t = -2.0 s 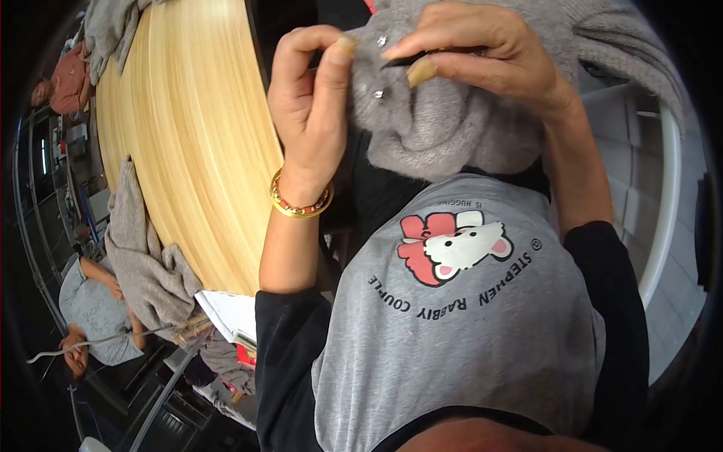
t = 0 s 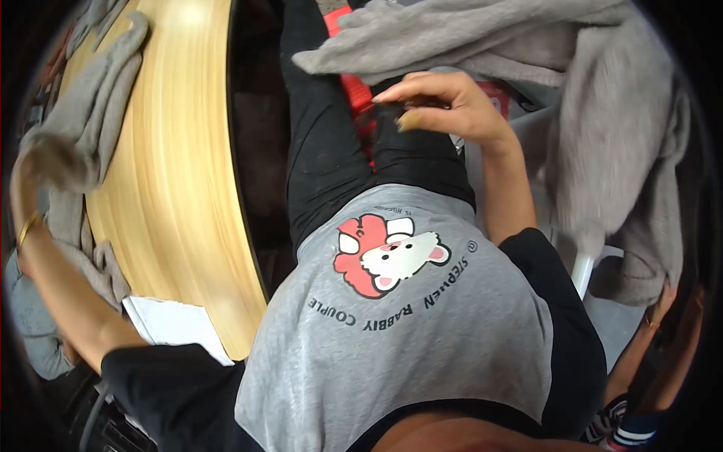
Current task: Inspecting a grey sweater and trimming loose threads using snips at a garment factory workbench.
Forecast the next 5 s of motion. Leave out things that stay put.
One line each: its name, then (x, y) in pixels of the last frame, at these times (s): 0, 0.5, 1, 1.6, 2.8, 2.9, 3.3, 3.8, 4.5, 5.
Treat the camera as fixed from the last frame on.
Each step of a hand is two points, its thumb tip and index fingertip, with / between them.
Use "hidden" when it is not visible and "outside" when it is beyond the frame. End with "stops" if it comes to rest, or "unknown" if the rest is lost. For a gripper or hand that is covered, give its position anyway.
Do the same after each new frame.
black thread snips: (416, 104) (448, 75) (521, 50) (480, 137) (487, 140) (503, 160) (504, 43) outside (265, 50) (309, 67)
grey knit sweater: (418, 40) (421, 33) outside (311, 34) outside outside (280, 28) (159, 47) (141, 99) (309, 72)
left hand: (45, 150)/(46, 148) (397, 69)/(392, 22) outside (153, 53)/(158, 46) (401, 20)/(404, 13) outside (96, 44)/(107, 29) (273, 39)/(270, 9) (208, 112)/(223, 96) (311, 150)/(320, 142)
right hand: (401, 128)/(377, 104) (435, 83)/(424, 52) (488, 45)/(497, 16) (467, 142)/(468, 129) (460, 163)/(461, 146) (486, 183)/(479, 157) (478, 69)/outside outside (256, 78)/(262, 73) (291, 87)/(310, 75)

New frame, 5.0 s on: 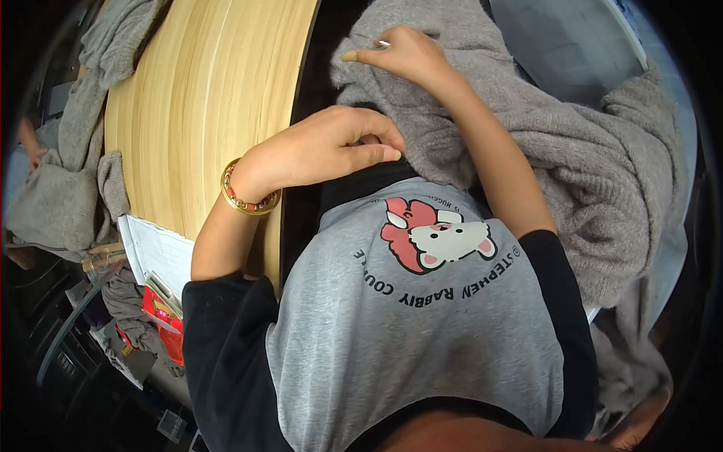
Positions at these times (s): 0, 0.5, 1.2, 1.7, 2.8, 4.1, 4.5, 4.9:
black thread snips: (385, 44) (454, 90) (562, 208) (521, 127) (490, 96) (470, 87) (467, 94) (466, 95)
grey knit sweater: (435, 85) (441, 93) (450, 96) (427, 126) (432, 115) (430, 112) (431, 120) (431, 121)
left hand: (390, 153)/(396, 145) (385, 85)/(389, 74) (378, 38)/(375, 38) (456, 80)/(482, 77) (445, 83)/(454, 76) (450, 61)/(447, 66) (464, 71)/(458, 77) (459, 77)/(457, 81)
right hand: (360, 58)/(381, 51) (370, 52)/(376, 54) (546, 215)/(538, 192) (507, 126)/(500, 115) (461, 101)/(452, 94) (478, 106)/(465, 85) (474, 110)/(463, 89) (473, 111)/(462, 90)

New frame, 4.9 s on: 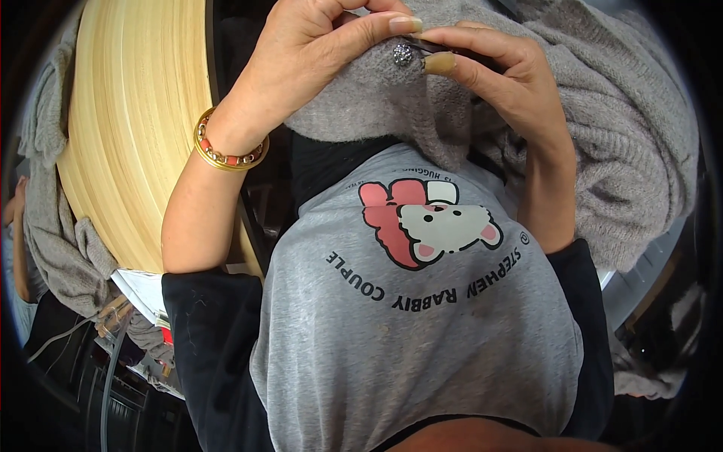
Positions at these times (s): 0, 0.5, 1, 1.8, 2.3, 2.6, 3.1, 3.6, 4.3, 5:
black thread snips: (432, 46) (432, 48) (430, 49) (591, 83) (630, 100) (599, 63) (547, 53) (492, 24) (451, 31) (439, 43)
grey knit sweater: (390, 93) (388, 92) (384, 91) (415, 71) (456, 62) (430, 62) (415, 71) (399, 75) (396, 82) (392, 89)
left hand: (415, 27)/(414, 33) (420, 22)/(417, 29) (410, 31)/(410, 35) outside/(391, 20) outside outside outside outside outside outside
right hand: (446, 66)/(426, 39) (439, 67)/(422, 40) (435, 70)/(417, 43) (557, 92)/(532, 60) (601, 99)/(581, 75) (578, 65)/(562, 48) (525, 61)/(513, 56) (490, 25)/(474, 17) (437, 52)/(426, 2) (440, 62)/(424, 21)

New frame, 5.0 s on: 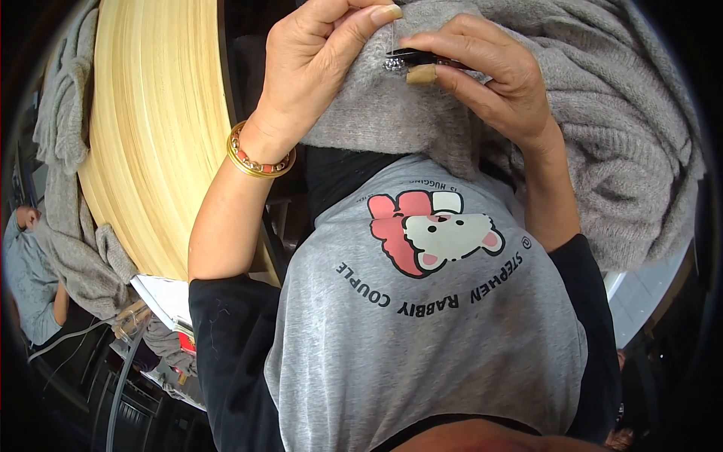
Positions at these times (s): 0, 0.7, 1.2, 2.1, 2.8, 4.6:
black thread snips: (429, 58) (489, 31) (539, 38) (616, 49) (605, 32) hidden
grey knit sweater: (390, 104) (384, 93) (399, 84) (421, 69) (429, 51) (40, 156)
left hand: (384, 13)/(390, 17) outside/(390, 16) (375, 16)/(395, 15) (367, 60)/(357, 38) (346, 6)/outside unknown
right hand: (433, 75)/(413, 38) (453, 52)/(441, 34) (504, 49)/(497, 31) (594, 47)/(605, 50) (589, 28)/(596, 33) unknown

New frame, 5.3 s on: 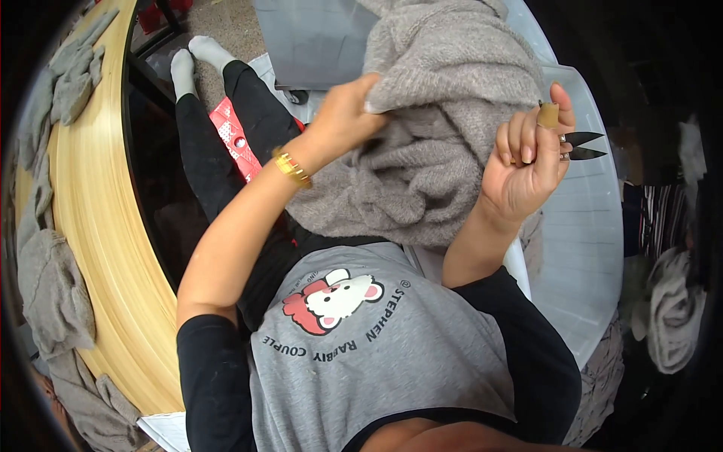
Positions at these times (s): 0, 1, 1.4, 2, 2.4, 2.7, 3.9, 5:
black thread snips: (574, 146) (242, 165) (160, 132) (178, 206) (313, 289) (384, 204) (372, 242) (273, 271)
grey knit sweater: (452, 79) (346, 157) (268, 160) (327, 174) (181, 235) stops
grey knit sweater: hidden hidden hidden hidden (452, 181) (402, 144) (306, 223) (297, 198)
left hand: (382, 111)/(384, 81) (105, 281)/(103, 284) (118, 323)/(121, 332) (198, 290)/(176, 267) (378, 192)/(394, 118) (190, 122)/(203, 91) (286, 222)/(278, 196) (322, 101)/(302, 87)
right hand: (546, 119)/(552, 80) (216, 185)/(189, 167) (140, 164)/(126, 156) (176, 221)/(151, 213) (294, 353)/(235, 337) (334, 267)/(281, 224) (356, 256)/(347, 239) (272, 282)/(267, 278)

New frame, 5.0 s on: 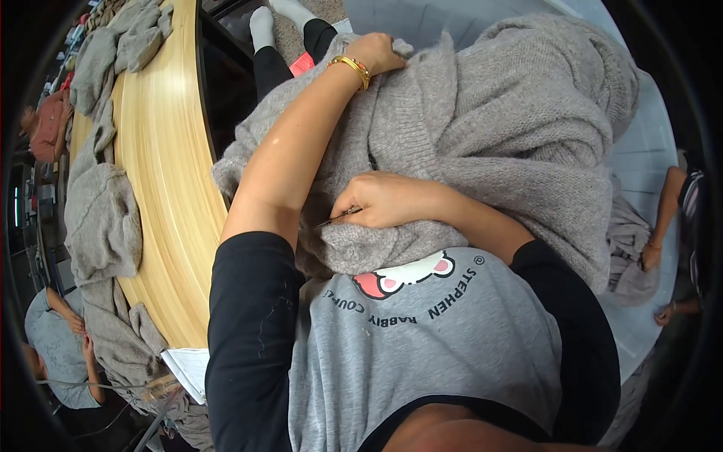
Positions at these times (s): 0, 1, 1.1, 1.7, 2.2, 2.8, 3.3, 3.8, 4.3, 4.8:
black thread snips: (343, 215) (365, 184) (374, 173) (417, 125) (423, 109) (406, 123) (343, 98) (327, 99) (330, 104) (325, 105)
grey knit sweater: (378, 147) (335, 147) (326, 160) (369, 198) (339, 178) (338, 181) (312, 180) (307, 177) (309, 179) (302, 184)
left hand: (409, 60)/(389, 46) (272, 44)/(283, 36) (253, 77)/(259, 62) (341, 218)/(353, 196) (259, 131)/(263, 107) (277, 157)/(293, 145) (218, 208)/(241, 172) (226, 174)/(221, 151) (283, 128)/(285, 115) (264, 134)/(269, 124)
right hand: (341, 225)/(336, 221) (365, 197)/(343, 187) (371, 183)/(355, 167) (404, 131)/(400, 130) (413, 118)/(397, 110) (391, 137)/(372, 119) (330, 124)/(318, 108) (308, 130)/(300, 120) stops

